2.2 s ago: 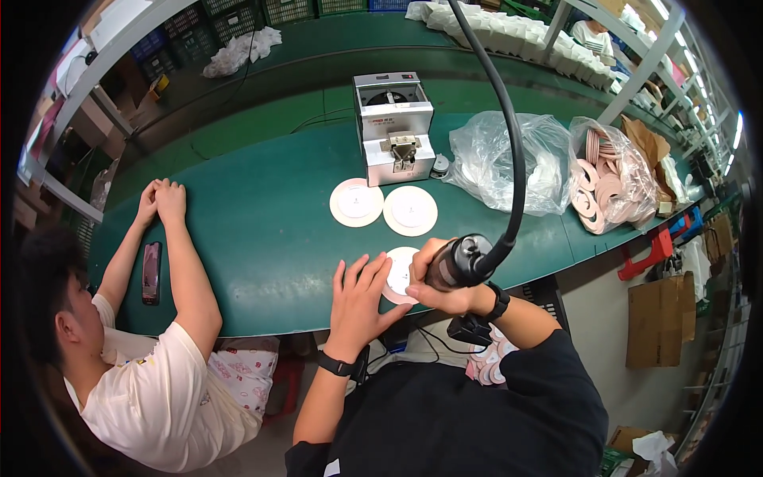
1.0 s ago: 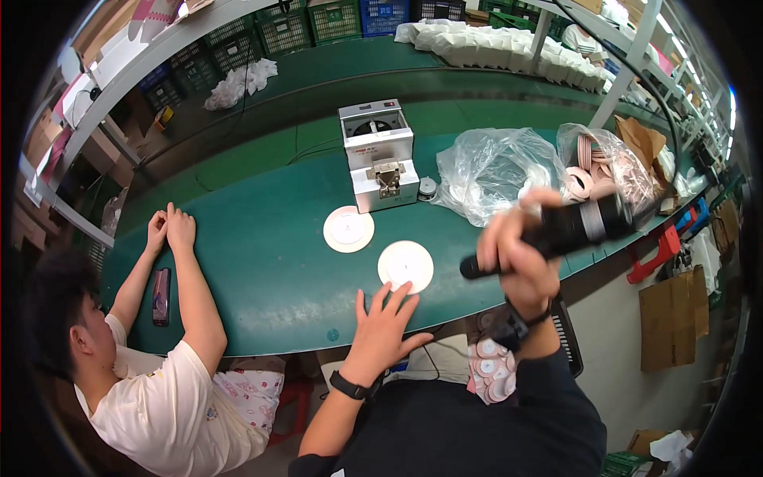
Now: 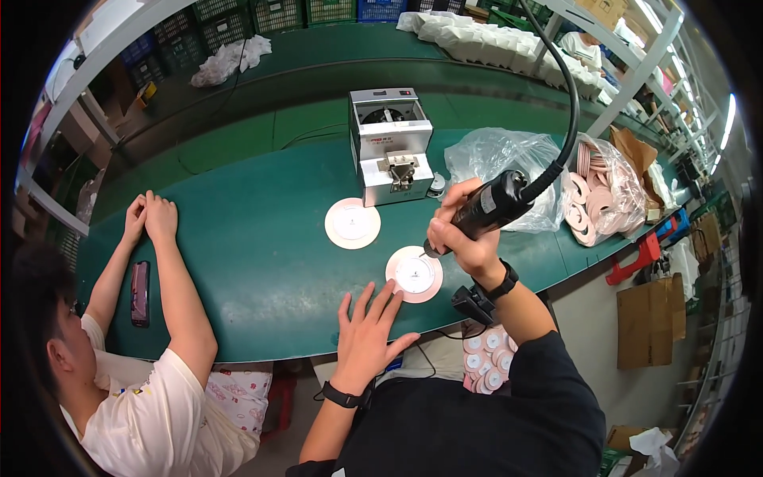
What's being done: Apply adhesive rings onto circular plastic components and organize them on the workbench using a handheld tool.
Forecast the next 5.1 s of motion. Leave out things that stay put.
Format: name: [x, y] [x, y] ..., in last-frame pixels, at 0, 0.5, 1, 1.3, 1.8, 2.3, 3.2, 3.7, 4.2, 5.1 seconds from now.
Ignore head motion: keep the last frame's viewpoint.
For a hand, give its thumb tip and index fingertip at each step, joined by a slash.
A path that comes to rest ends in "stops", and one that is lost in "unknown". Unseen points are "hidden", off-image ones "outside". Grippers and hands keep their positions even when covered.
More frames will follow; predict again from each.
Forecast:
black corded electric screwdriver: [477, 215] [455, 208] [464, 124] [430, 110] [499, 238] [481, 234] [454, 125] [490, 268] [467, 262] [456, 176]
right hand: [432, 225]/[448, 200] [411, 227]/[425, 210] [407, 142]/[422, 124] [394, 115]/[408, 106] [454, 251]/[469, 223] [435, 249]/[450, 234] [406, 142]/[417, 123] [439, 278]/[457, 252] [415, 279]/[428, 261] [403, 190]/[418, 170]

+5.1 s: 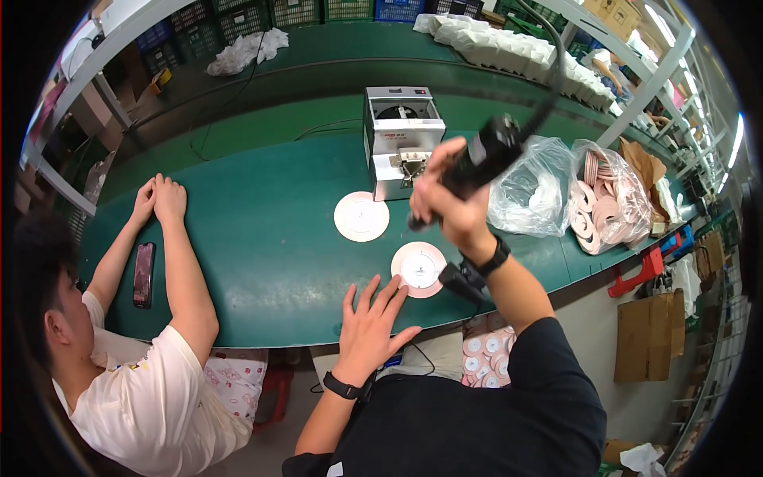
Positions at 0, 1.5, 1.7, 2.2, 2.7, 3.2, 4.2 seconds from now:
black corded electric screwdriver: [469, 173] [475, 172] [583, 180] [654, 244] [565, 201] [440, 109] [431, 107]
pink-rimmed white disc: [420, 270] [420, 270] [476, 286] hidden hidden hidden hidden
pink-rimmed white disc: [361, 216] [361, 216] [361, 216] [361, 216] [387, 252] [411, 276] [411, 276]
left hand: [417, 329]/[404, 288] [415, 318]/[404, 279] [443, 328]/[448, 290] [388, 289]/[374, 249] [401, 314]/[387, 275] [395, 349]/[389, 315] [167, 153]/[168, 148]
right hand: [416, 183]/[432, 165] [432, 190]/[442, 160] [538, 194]/[547, 147] [632, 260]/[638, 208] [525, 215]/[539, 176] [406, 105]/[417, 95] [403, 114]/[408, 100]

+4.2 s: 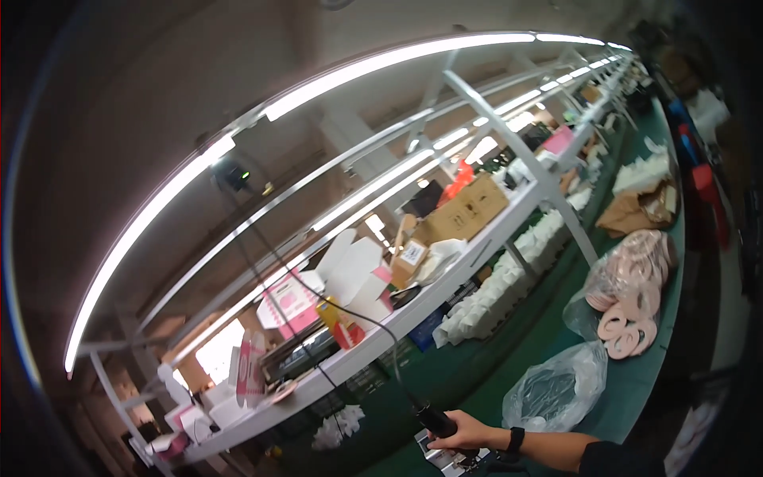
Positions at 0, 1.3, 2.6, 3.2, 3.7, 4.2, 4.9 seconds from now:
black corded electric screwdriver: [444, 429] [493, 377] [482, 472] outside outside outside [471, 475]
right hand: [428, 446]/[429, 435] [475, 399]/[478, 383] outside outside outside outside outside

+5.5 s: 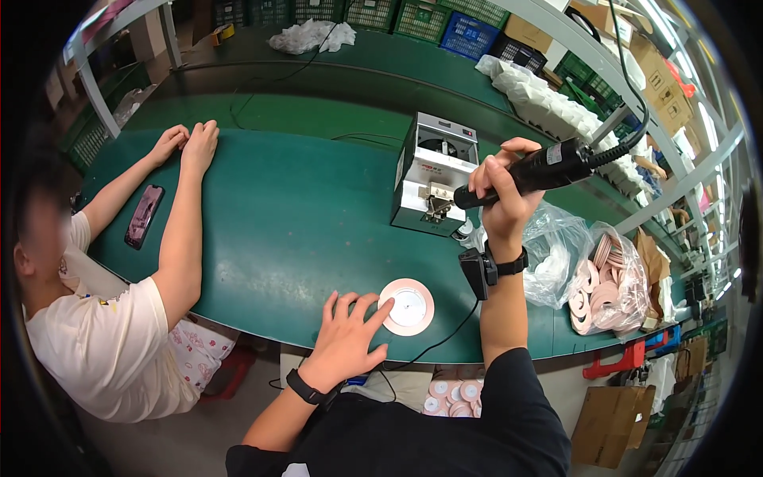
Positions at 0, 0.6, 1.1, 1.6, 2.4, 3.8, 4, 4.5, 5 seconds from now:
black corded electric screwdriver: [525, 175] [514, 207] [474, 260] [468, 254] [470, 253] [504, 309] [494, 302] [488, 295] [483, 149]
right hand: [490, 161]/[507, 141] [472, 205]/[485, 180] [426, 267]/[442, 247] [421, 265]/[433, 242] [423, 268]/[430, 230] [457, 307]/[478, 287] [448, 299]/[467, 283] [443, 292]/[464, 282] [458, 144]/[472, 137]

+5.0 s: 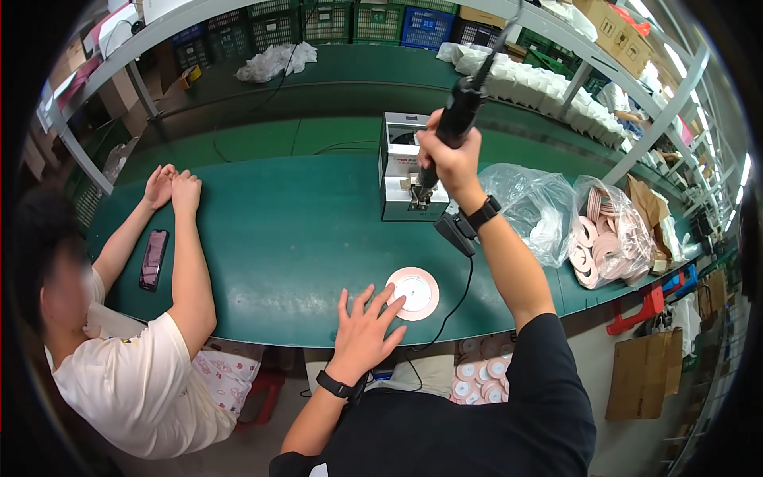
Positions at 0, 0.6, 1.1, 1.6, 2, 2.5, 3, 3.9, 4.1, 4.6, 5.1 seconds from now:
black corded electric screwdriver: [448, 134] [479, 275] [462, 287] [471, 269] [473, 198] [464, 202] stops
pink-rimmed white disc: [411, 293] [411, 293] [411, 293] [411, 293] [411, 293] [401, 326] [459, 377] hidden hidden hidden hidden
flat pink ring: hidden hidden hidden hidden [580, 257] [580, 257] [580, 257] [580, 257] [587, 260] [596, 260] [441, 297]
flat pink ring: hidden hidden hidden hidden hidden hidden hidden hidden hidden [588, 267] [442, 303]
left hand: [402, 329]/[402, 299] [402, 329]/[403, 300] [401, 332]/[402, 302] [401, 328]/[403, 298] [400, 346]/[409, 322] [386, 348]/[396, 340] [428, 375]/[446, 363] [360, 336]/[360, 328] [359, 336]/[359, 327] [364, 335]/[364, 326] [374, 340]/[369, 312]
right hand: [421, 134]/[432, 125] [434, 286]/[448, 260] [411, 297]/[425, 286] [433, 280]/[444, 261] [458, 194]/[470, 175] [454, 260]/[478, 226] [465, 388]/[469, 374] [566, 273]/[576, 259] [568, 280]/[579, 268] [588, 268]/[591, 269] [461, 301]/[456, 287]

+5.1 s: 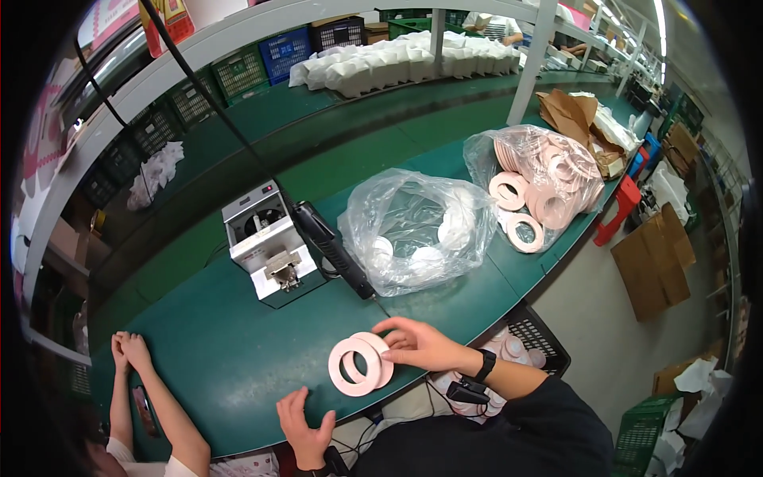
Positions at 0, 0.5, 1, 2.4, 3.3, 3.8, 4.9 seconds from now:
flat pink ring: [354, 366] [338, 372] [322, 377] [281, 388] stops
flat pink ring: hidden hidden hidden [517, 183] [439, 337] [420, 342] [420, 342]
flat pink ring: [509, 191] [509, 191] [509, 191] [519, 180] [442, 333] [431, 298] [312, 316]
left hand: [330, 412]/[311, 393] [342, 410]/[321, 390] [305, 395]/[290, 387] [268, 399]/[269, 395] [272, 402]/[269, 400] stops
right hand: [386, 351]/[377, 336] [395, 362]/[385, 335] [462, 273]/[466, 257] [512, 190]/[511, 184] [439, 371]/[449, 347] [439, 310]/[434, 304] [407, 320]/[399, 298]

